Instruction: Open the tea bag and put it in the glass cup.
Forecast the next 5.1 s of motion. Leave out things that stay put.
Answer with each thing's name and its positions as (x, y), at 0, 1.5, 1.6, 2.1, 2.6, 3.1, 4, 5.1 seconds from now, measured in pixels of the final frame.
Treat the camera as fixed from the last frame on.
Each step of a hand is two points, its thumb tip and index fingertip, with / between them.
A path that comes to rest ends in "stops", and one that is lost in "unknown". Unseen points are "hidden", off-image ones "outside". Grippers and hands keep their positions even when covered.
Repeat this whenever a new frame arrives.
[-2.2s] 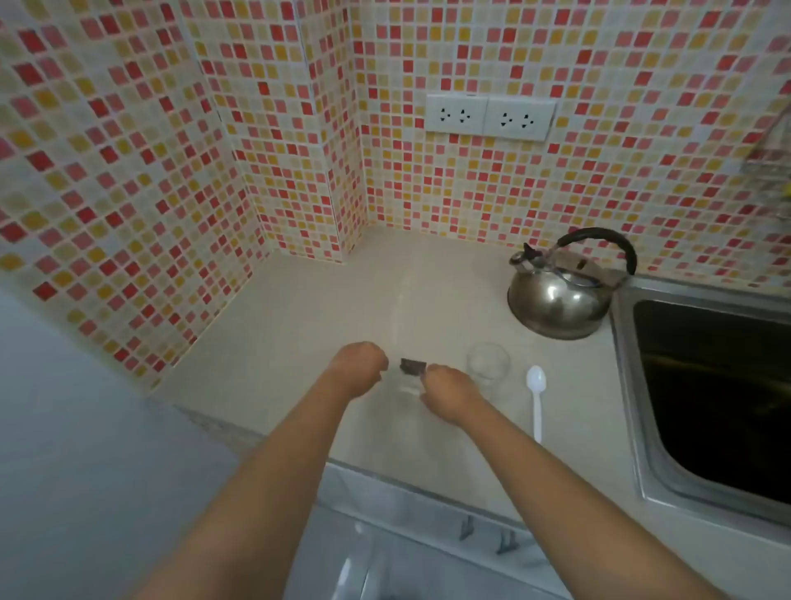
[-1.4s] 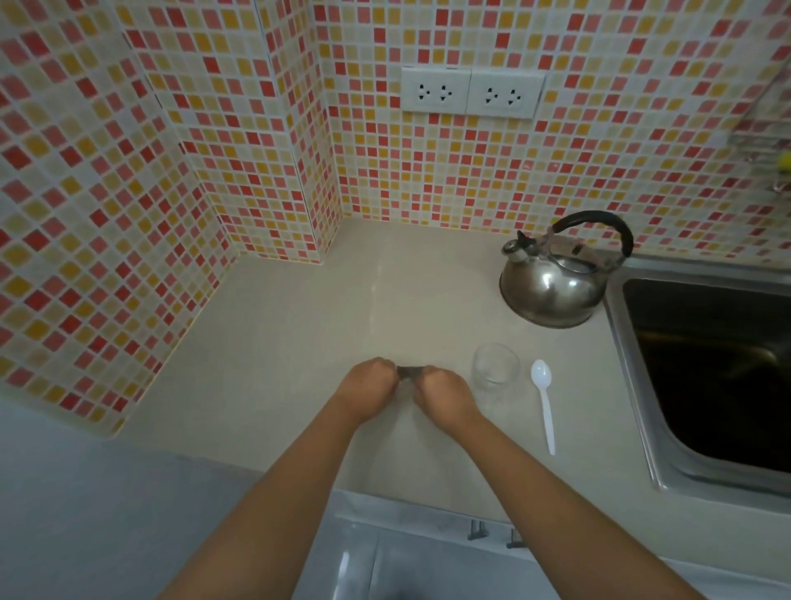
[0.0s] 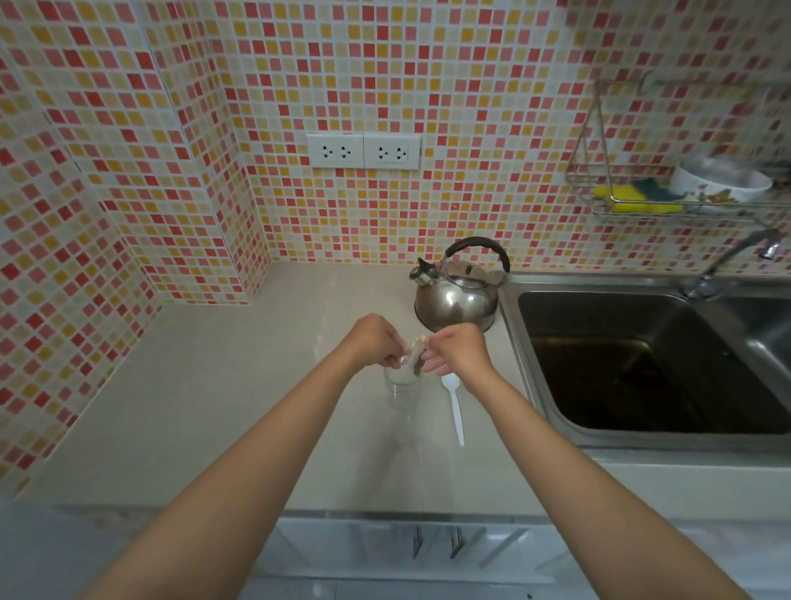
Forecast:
small clear plastic tea packet: (414, 356) (418, 357) (421, 355) (419, 342) (409, 343) (390, 341) (392, 355) (409, 368)
white plastic spoon: (455, 407) (455, 407) (455, 407) (455, 407) (455, 407) (455, 407) (440, 365) (443, 370)
left hand: (403, 352)/(400, 353) (418, 353)/(417, 354) (410, 350)/(410, 352) (427, 361)/(421, 326) (416, 351)/(415, 325) (398, 345)/(396, 320) (396, 362)/(400, 336) (398, 351)/(406, 352)
right hand: (426, 341)/(426, 348) (431, 350)/(427, 358) (432, 349)/(429, 362) (428, 336)/(426, 348) (429, 334)/(425, 343) (454, 393)/(466, 396) (456, 375)/(451, 376) (467, 378)/(458, 374)

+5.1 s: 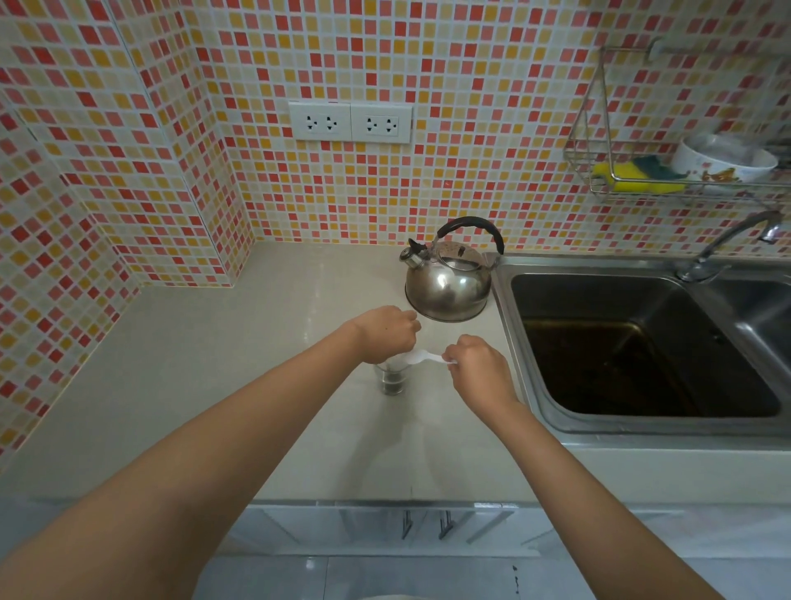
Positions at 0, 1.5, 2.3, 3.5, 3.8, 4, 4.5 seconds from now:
small clear plastic tea packet: (398, 355) (377, 339) (393, 326) (398, 317) (398, 318) stops
white plastic spoon: (434, 359) (459, 383) (459, 390) stops
left hand: (386, 338)/(395, 338) (371, 340)/(373, 324) (399, 339)/(389, 307) (394, 303)/(394, 305) (391, 302)/(390, 306) (398, 305)/(396, 306) (398, 308)/(395, 300)
right hand: (458, 365)/(449, 361) (453, 391)/(460, 390) (413, 322)/(413, 346) (403, 308)/(402, 309) (404, 305)/(399, 304) (405, 305)/(401, 305) (408, 308)/(405, 312)

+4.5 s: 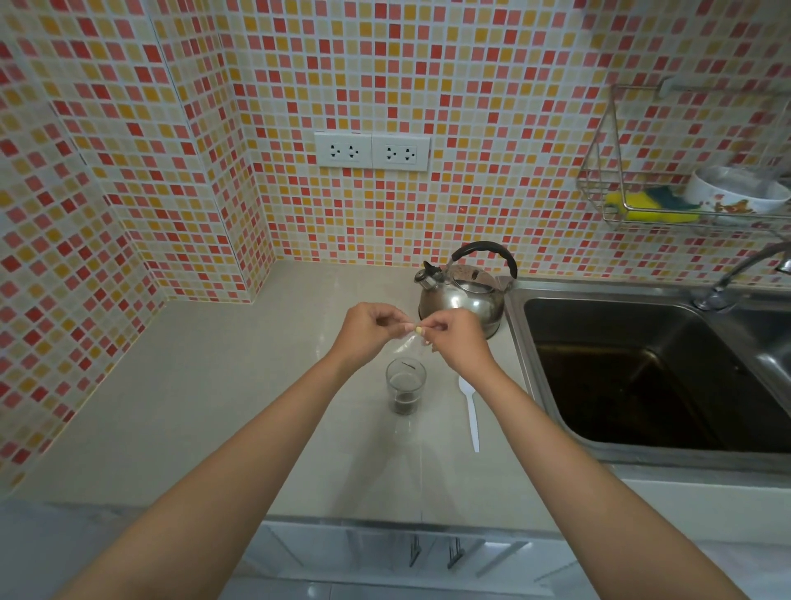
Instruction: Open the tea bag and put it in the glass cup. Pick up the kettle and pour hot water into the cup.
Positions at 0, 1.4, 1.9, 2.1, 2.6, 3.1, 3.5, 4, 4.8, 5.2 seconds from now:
small clear plastic tea packet: (410, 343) (325, 408) (326, 410) (338, 407) stops
steel kettle with black handle: (462, 302) (462, 302) (462, 302) (462, 302) (462, 302) (462, 302) (463, 301) (485, 291) (494, 358) (495, 366)
left hand: (413, 328)/(411, 320) (311, 406)/(316, 402) (317, 409)/(315, 398) (314, 398)/(315, 388) (385, 326)/(386, 318) (421, 271)/(417, 259) (428, 271)/(423, 263) (432, 262)/(429, 253) (415, 339)/(413, 325) (413, 350)/(411, 335)
right hand: (422, 328)/(419, 331) (347, 407)/(344, 402) (347, 414)/(344, 404) (343, 422)/(350, 408) (464, 368)/(475, 354) (472, 261)/(486, 235) (471, 255)/(469, 246) (473, 238)/(470, 225) (442, 305)/(436, 293) (435, 314)/(435, 304)

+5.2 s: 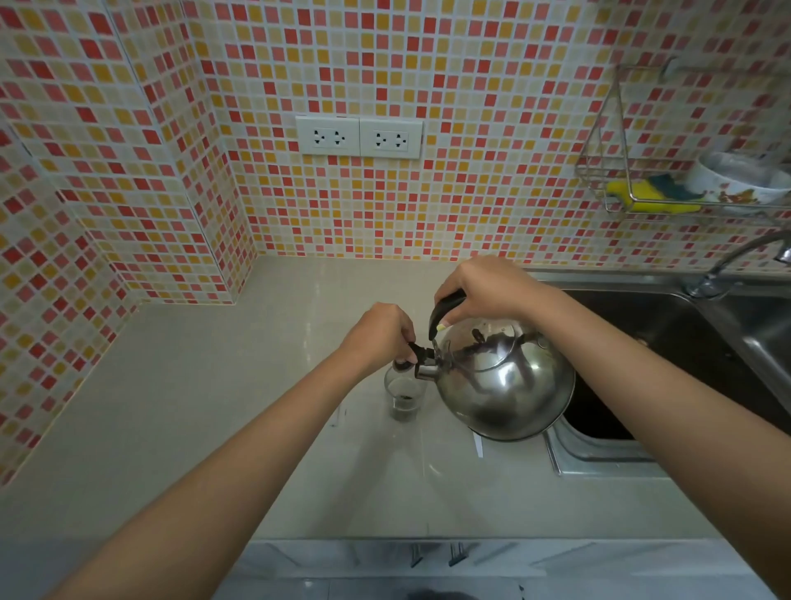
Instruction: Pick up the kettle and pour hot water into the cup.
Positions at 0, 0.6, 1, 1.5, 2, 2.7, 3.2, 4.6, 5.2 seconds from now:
steel kettle with black handle: (502, 372) (505, 375) (509, 374) (510, 372) (516, 372) (516, 374) (516, 371) (469, 301) (458, 295)
left hand: (414, 359)/(412, 342) (411, 362)/(412, 345) (415, 363)/(415, 344) (415, 359)/(415, 342) (420, 359)/(419, 341) (420, 359)/(420, 342) (420, 357)/(418, 339) (414, 278)/(411, 268) (417, 266)/(412, 259)
right hand: (439, 321)/(437, 309) (434, 324)/(434, 313) (437, 323)/(437, 311) (438, 321)/(438, 312) (441, 322)/(442, 311) (442, 321)/(443, 312) (442, 318)/(441, 308) (474, 255)/(467, 246) (469, 251)/(462, 241)

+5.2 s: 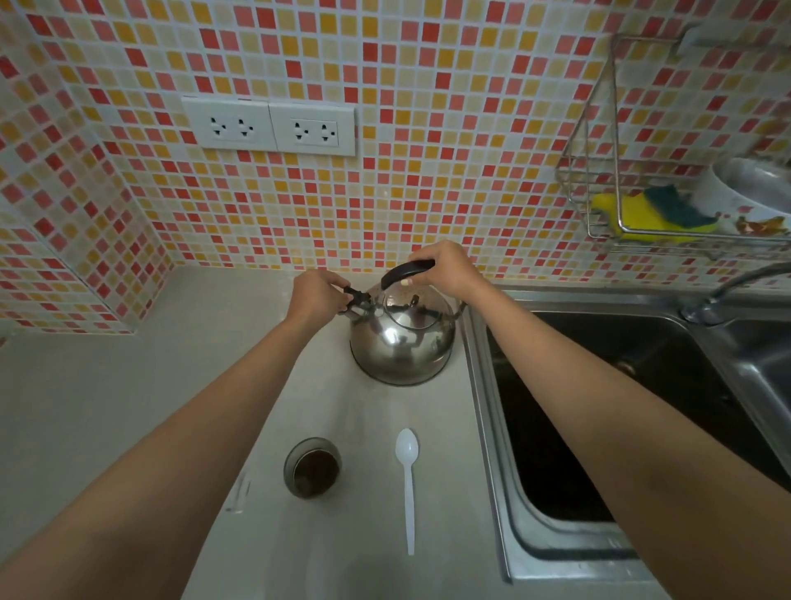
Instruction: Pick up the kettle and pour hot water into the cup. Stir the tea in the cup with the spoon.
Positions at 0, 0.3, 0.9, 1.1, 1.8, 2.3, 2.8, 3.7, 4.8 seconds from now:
white plastic spoon: (408, 487) (408, 487) (408, 487) (417, 476) (427, 440) (348, 444) (356, 445) (342, 446) (351, 441)
left hand: (349, 299)/(345, 288) (352, 297)/(345, 287) (318, 468)/(313, 407) (319, 518)/(318, 432) (320, 518)/(314, 444) stops
right hand: (413, 282)/(406, 267) (420, 278)/(410, 274) (391, 434)/(401, 411) (393, 494)/(410, 472) (423, 469)/(419, 466) (326, 460)/(323, 459) (337, 457)/(330, 468) (316, 462)/(312, 472) (331, 450)/(325, 463)

